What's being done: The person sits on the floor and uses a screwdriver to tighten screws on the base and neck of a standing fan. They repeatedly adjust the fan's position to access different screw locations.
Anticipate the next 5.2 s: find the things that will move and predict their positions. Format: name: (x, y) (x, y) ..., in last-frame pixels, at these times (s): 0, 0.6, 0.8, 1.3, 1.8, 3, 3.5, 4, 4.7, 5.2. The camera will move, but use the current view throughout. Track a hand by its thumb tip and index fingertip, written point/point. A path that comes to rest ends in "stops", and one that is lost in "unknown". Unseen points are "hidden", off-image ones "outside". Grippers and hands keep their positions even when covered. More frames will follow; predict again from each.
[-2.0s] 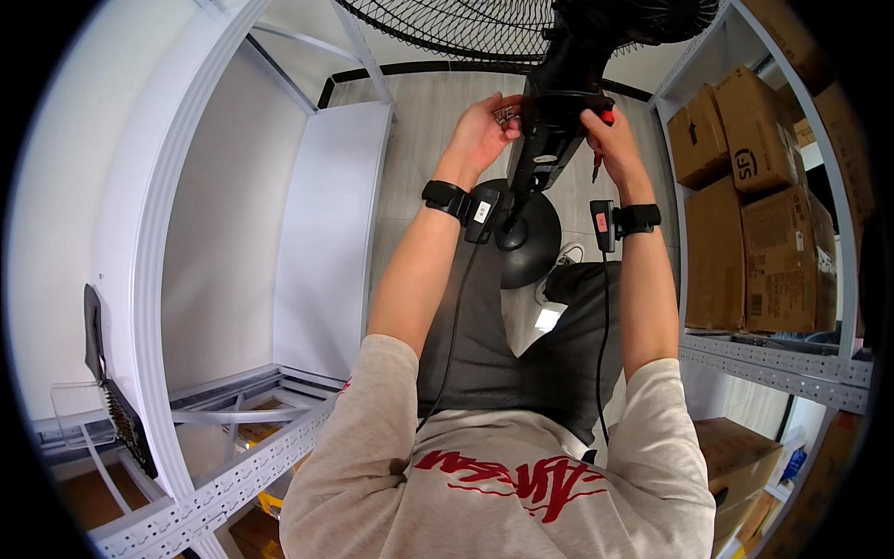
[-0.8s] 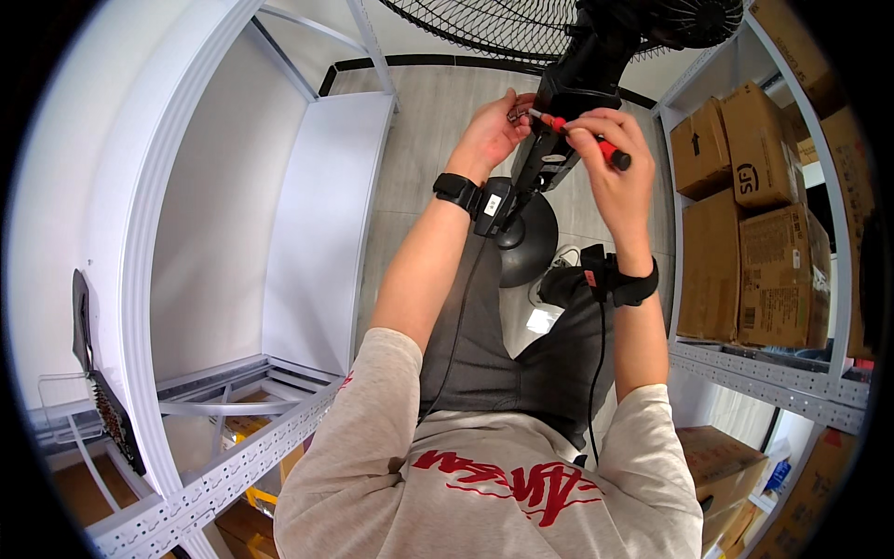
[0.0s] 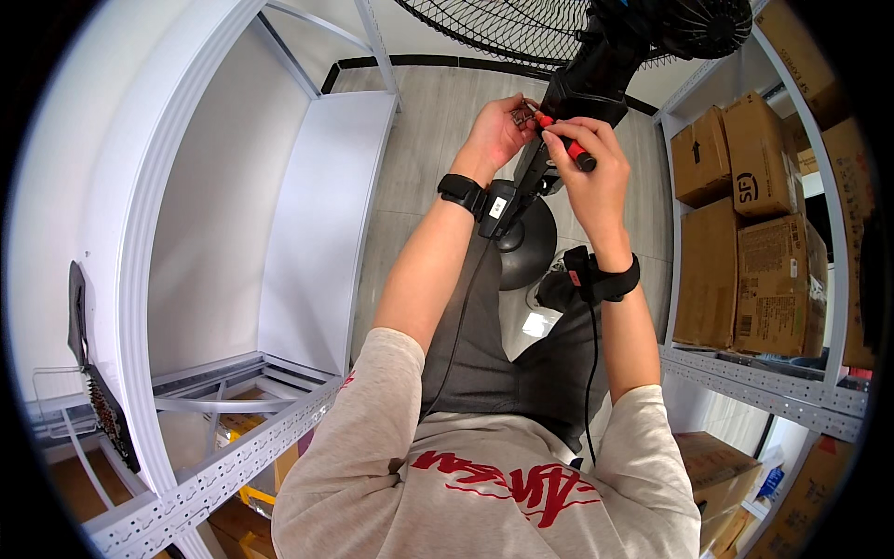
red and black screwdriver: (562, 137) (567, 139) (567, 140) (564, 145) (569, 151) (625, 153) (626, 151) (623, 140) (619, 141) (621, 128)
black standing fan: (583, 106) (583, 108) (580, 110) (577, 114) stops
left hand: (516, 92)/(530, 101) (522, 96)/(533, 103) (520, 95)/(533, 104) (519, 95)/(531, 102) (502, 81)/(536, 102) (529, 106)/(545, 99) (533, 79)/(549, 104) (544, 89)/(552, 107) (569, 124)/(560, 105) (571, 124)/(561, 107)
right hand: (551, 139)/(558, 128) (559, 136)/(565, 129) (558, 139)/(564, 130) (558, 147)/(564, 138) (563, 154)/(569, 145) (617, 157)/(628, 148) (619, 157)/(633, 139) (631, 154)/(641, 145) (623, 150)/(641, 144) (625, 143)/(644, 136)

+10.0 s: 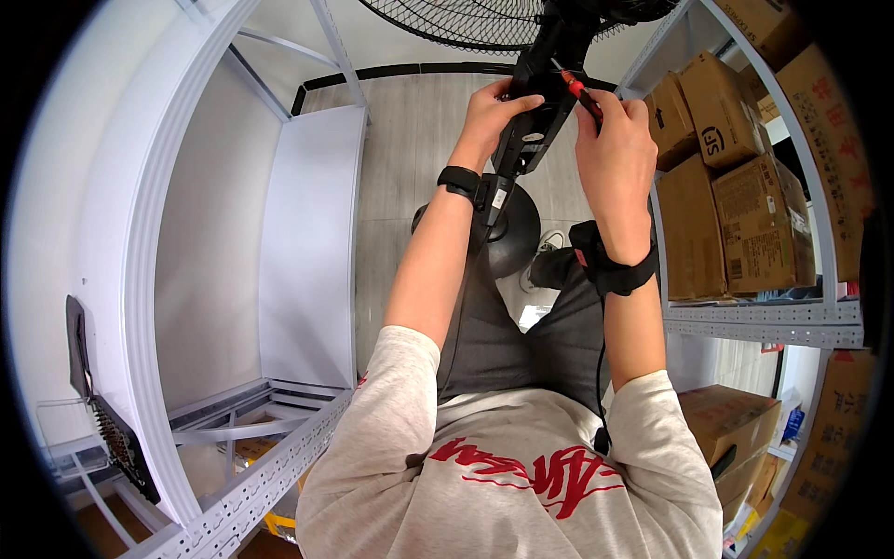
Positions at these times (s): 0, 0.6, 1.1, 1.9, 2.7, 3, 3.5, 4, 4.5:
red and black screwdriver: (580, 94) (576, 88) (579, 92) (575, 90) (576, 93) (580, 91) (578, 111) (549, 125) (542, 118)
right hand: (585, 104)/(600, 104) (582, 99)/(597, 95) (580, 104)/(597, 100) (580, 104)/(595, 96) (577, 101)/(590, 97) (582, 103)/(596, 100) (581, 124)/(592, 117) (556, 135)/(564, 126) (550, 128)/(558, 125)

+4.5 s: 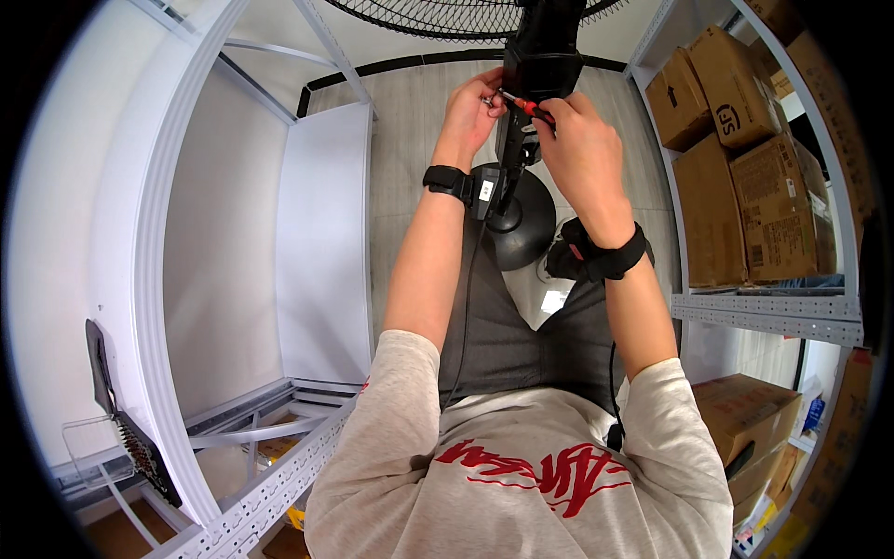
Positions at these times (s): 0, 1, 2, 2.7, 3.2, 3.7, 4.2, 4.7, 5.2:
red and black screwdriver: (534, 110) (524, 103) (525, 101) (524, 102) (533, 114) (585, 188) (562, 196) (554, 193) (542, 189)
black standing fan: (539, 80) (539, 77) (539, 74) (537, 75) (535, 78) (530, 87) (522, 87) (513, 91) (507, 93)
left hand: (491, 91)/(507, 72) (485, 81)/(503, 72) (486, 73)/(494, 77) (486, 75)/(493, 79) (469, 64)/(493, 77) (492, 79)/(502, 69) (489, 106)/(499, 81) (486, 107)/(496, 95) (486, 111)/(493, 106)
right hand: (544, 120)/(553, 116) (543, 116)/(544, 113) (534, 110)/(544, 111) (538, 114)/(541, 108) (542, 130)/(550, 119) (591, 199)/(596, 192) (566, 201)/(570, 198) (558, 201)/(562, 199) (546, 198)/(545, 198)

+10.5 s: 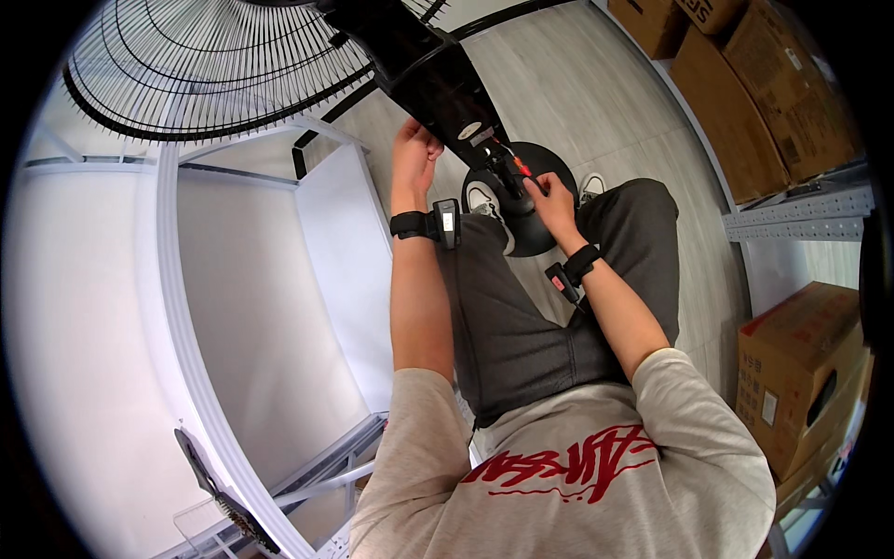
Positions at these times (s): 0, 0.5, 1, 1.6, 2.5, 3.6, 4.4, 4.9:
red and black screwdriver: (525, 170) (522, 169) (522, 169) (523, 174) (522, 173) (516, 199) (536, 197) (559, 198)
left hand: (431, 126)/(432, 117) (429, 128)/(429, 119) (427, 130)/(427, 116) (443, 144)/(447, 137) (438, 140)/(443, 135) (465, 195)/(470, 184) (465, 188)/(467, 175) (455, 163)/(454, 141)
right hand: (531, 174)/(536, 184) (525, 174)/(529, 188) (526, 173)/(530, 182) (528, 177)/(524, 190) (525, 178)/(524, 184) (521, 212)/(526, 204) (541, 209)/(540, 205) (559, 208)/(556, 204)

